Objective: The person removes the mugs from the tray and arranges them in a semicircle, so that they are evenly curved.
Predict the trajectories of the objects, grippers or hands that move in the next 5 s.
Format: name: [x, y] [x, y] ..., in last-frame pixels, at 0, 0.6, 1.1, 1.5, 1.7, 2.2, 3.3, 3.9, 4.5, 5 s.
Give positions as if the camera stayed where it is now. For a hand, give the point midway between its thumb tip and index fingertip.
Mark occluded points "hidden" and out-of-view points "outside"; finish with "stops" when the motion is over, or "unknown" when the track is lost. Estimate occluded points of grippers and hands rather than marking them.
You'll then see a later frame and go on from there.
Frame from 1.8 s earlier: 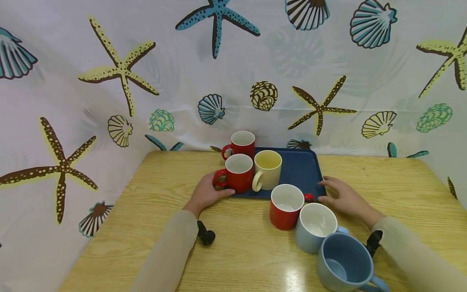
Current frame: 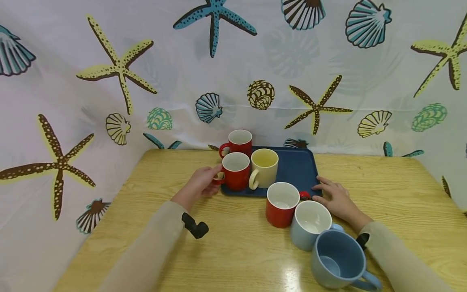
red mug with white interior: [236, 171] [234, 171] [230, 168] [231, 183] [233, 188] [241, 198] [250, 205] stops
left hand: [210, 168] [208, 168] [202, 168] [202, 179] [204, 185] [210, 195] [219, 197] [221, 189] [228, 177] [234, 171]

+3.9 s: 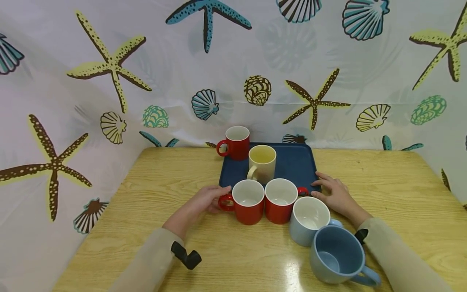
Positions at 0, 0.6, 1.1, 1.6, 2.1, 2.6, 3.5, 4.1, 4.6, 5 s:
pale yellow mug: [262, 164] [262, 164] [262, 164] [262, 164] [261, 164] [257, 163] [247, 162] [237, 162] [230, 164] [223, 166]
left hand: [219, 186] [225, 175] [231, 168] [236, 169] [239, 169] [231, 163] [221, 161] [211, 163] [204, 165] [198, 169]

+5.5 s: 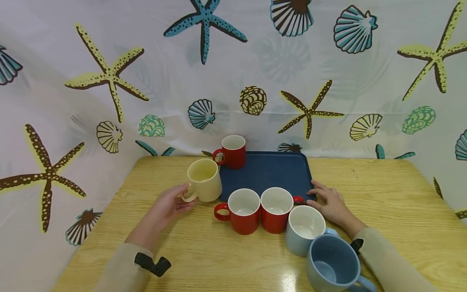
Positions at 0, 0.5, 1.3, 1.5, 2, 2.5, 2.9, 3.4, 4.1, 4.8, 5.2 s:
pale yellow mug: [205, 180] [189, 195] [194, 220] [199, 225] [211, 228] [216, 229] stops
left hand: [180, 185] [162, 200] [164, 225] [171, 228] [182, 230] [185, 230] [186, 231] [184, 226] [179, 211] [184, 192] [190, 177]

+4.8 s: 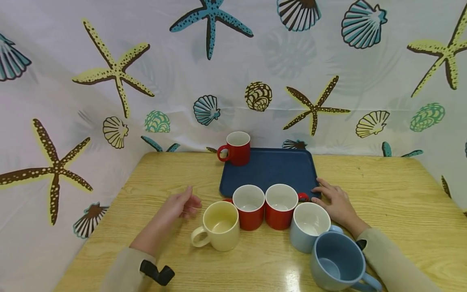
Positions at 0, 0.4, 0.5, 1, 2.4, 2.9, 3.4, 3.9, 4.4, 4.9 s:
red mug with white interior: [239, 148] [239, 148] [239, 148] [239, 148] [238, 149] [238, 149] [239, 150] [237, 152] [227, 150] [219, 154]
left hand: [188, 188] [194, 174] [195, 171] [202, 156] [212, 151] [213, 150] [215, 149] [211, 149] [203, 149] [192, 154]

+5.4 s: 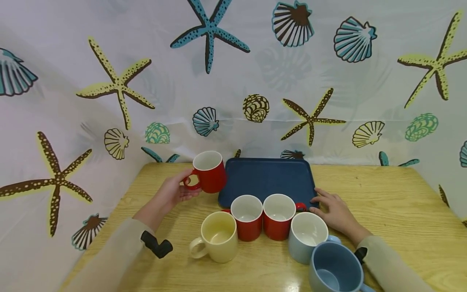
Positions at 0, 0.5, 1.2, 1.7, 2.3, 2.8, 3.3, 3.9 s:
red mug with white interior: [210, 171] [201, 180] [177, 199] [162, 218] [160, 250] [173, 272] [191, 272] hidden
left hand: [184, 172] [174, 183] [150, 204] [134, 225] [127, 256] [147, 267] [164, 264] unknown

